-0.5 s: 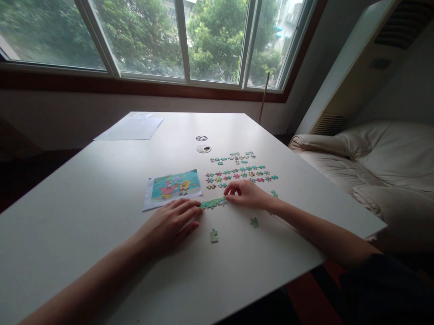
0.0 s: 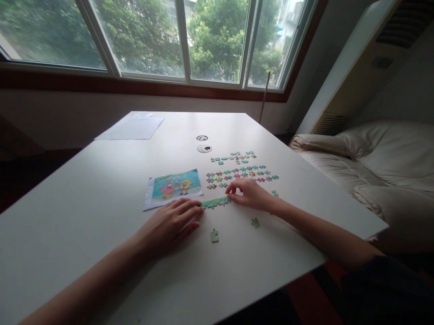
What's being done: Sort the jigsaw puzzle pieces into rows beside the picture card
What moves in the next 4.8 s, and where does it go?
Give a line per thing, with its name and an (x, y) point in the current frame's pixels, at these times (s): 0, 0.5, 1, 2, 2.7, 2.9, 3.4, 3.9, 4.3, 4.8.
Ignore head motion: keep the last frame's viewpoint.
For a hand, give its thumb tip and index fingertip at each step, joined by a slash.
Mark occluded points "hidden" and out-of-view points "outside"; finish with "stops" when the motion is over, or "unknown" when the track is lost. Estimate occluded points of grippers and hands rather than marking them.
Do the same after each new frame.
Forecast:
green jigsaw piece: hidden hidden (272, 210) (258, 197) stops
green jigsaw piece: (275, 193) (275, 193) (275, 193) (275, 193) (275, 193) (274, 192) (257, 189) (255, 188) (237, 193) (231, 197)
right hand: (229, 197)/(227, 196) (230, 199)/(228, 199) (273, 207)/(271, 202) (265, 194)/(268, 194) (278, 198)/(274, 192) (277, 198)/(276, 192) (265, 187)/(263, 185) (256, 187)/(253, 188) (237, 193)/(234, 192) (231, 198)/(230, 197)

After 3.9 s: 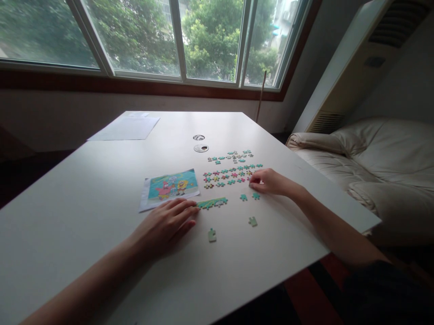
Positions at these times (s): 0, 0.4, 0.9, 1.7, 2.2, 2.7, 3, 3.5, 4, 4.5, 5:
green jigsaw piece: (256, 196) (256, 196) (256, 196) (256, 196) (256, 196) (256, 196) (256, 196) (255, 196) (236, 196) stops
green jigsaw piece: (252, 187) (234, 193) (229, 197) stops
right hand: (253, 186)/(251, 187) (235, 193)/(231, 191) (229, 197)/(227, 196) (229, 198)/(229, 198) (232, 200)/(229, 198) (234, 197)/(232, 196) (256, 197)/(254, 194) (257, 198)/(257, 195) (236, 195)/(235, 194) (235, 196)/(234, 196) (246, 187)/(245, 187)

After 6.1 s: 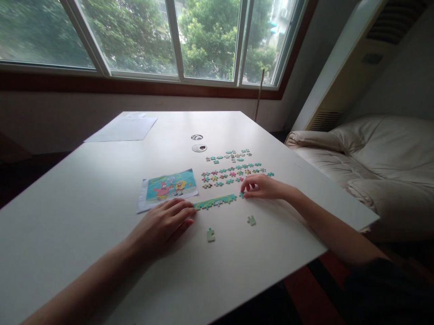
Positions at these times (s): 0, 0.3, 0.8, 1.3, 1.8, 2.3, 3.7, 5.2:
cartoon picture card: (168, 188) (168, 188) (168, 188) (161, 195) (157, 196) (155, 198) stops
green jigsaw piece: (247, 151) (247, 151) (247, 151) (247, 151) (247, 151) (247, 151) (247, 149) (245, 165)
left hand: (189, 222)/(198, 214) (189, 219)/(196, 210) (180, 206)/(181, 192) (179, 206)/(177, 196) (181, 209)/(181, 198) (180, 208)/(180, 196) (177, 206)/(178, 194) (180, 209)/(184, 202)
right hand: (246, 197)/(243, 194) (245, 196)/(243, 194) (246, 196)/(243, 194) (247, 199)/(243, 194) (247, 199)/(243, 194) (246, 198)/(243, 194) (248, 148)/(245, 147) (246, 169)/(243, 169)

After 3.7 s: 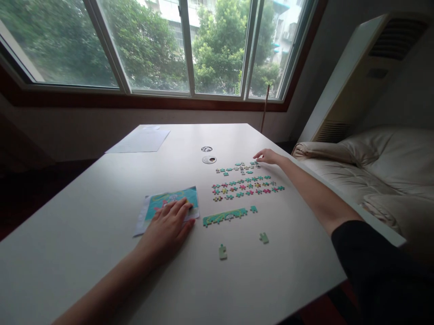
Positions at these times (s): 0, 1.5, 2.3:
green jigsaw piece: (257, 162) (257, 180) (263, 203)
left hand: (192, 220)/(192, 207) (195, 223)/(198, 216) (200, 232)/(205, 230)
right hand: (257, 161)/(255, 160) (258, 184)/(255, 183) (269, 202)/(266, 201)

